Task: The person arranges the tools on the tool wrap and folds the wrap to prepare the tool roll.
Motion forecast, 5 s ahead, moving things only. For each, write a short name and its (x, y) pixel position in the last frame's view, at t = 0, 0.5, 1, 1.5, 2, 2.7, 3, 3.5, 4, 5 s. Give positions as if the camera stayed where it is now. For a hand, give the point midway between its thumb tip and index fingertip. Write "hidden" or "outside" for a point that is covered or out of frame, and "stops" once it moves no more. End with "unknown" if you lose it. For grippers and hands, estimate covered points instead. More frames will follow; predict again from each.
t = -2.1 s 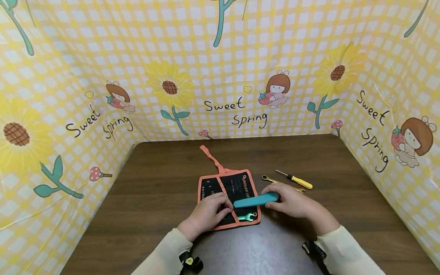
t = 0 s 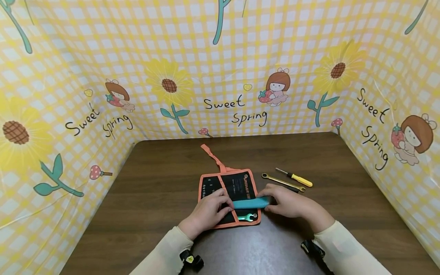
teal utility knife: (250, 203) (247, 204) (245, 204) (243, 205) (242, 205) (241, 205) (241, 205) (239, 206) stops
right hand: (252, 202) (251, 203) (248, 204) (244, 205) (244, 205) (251, 204) (250, 204) (245, 204) (244, 205) (237, 206)

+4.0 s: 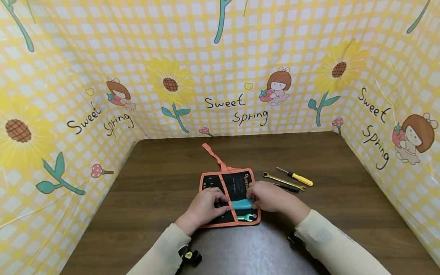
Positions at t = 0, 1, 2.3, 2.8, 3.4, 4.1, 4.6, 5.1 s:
right hand: (245, 203) (238, 205) (237, 203) (243, 198) (262, 187) (281, 175) (292, 174) (297, 180)

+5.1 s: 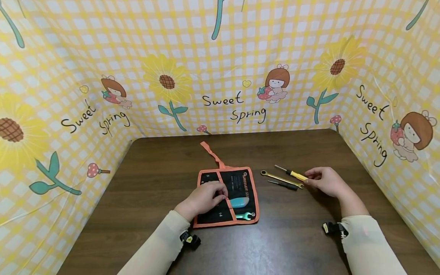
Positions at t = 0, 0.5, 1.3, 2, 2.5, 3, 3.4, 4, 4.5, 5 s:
yellow-handled screwdriver: (294, 174) (294, 174) (294, 174) (293, 173) (292, 171) (283, 171) (278, 172) (272, 176) (263, 177) (256, 182)
right hand: (296, 177) (295, 178) (295, 179) (295, 177) (292, 175) (285, 175) (281, 175) (273, 177) (265, 177) (258, 180)

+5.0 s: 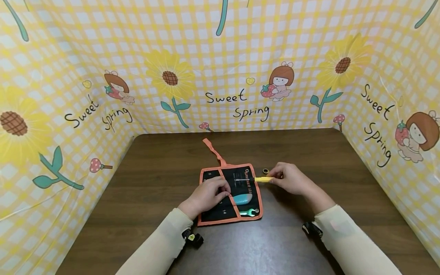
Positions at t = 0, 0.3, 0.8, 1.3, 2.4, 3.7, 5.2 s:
yellow-handled screwdriver: (258, 180) (256, 182) (253, 186) (251, 188) (244, 190) (240, 190) (238, 192)
right hand: (260, 178) (258, 181) (255, 183) (252, 185) (247, 187) (241, 187) (236, 189)

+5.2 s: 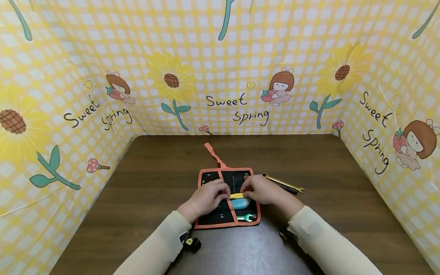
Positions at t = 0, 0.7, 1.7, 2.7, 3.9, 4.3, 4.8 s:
right hand: (234, 193) (232, 194) (233, 193) (265, 179) (284, 185) stops

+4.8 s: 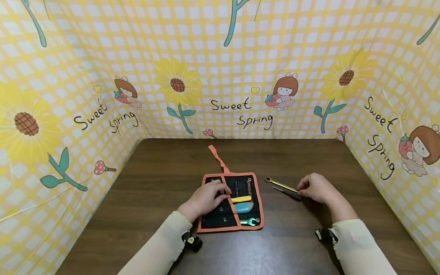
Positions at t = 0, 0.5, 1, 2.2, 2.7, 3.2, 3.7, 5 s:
gold combination wrench: (285, 186) (284, 186) (286, 184) (287, 183) (284, 179) (279, 177) (273, 180) (254, 186)
right hand: (289, 192) (289, 191) (288, 187) (287, 183) (284, 180) (277, 177) (271, 179) (252, 183)

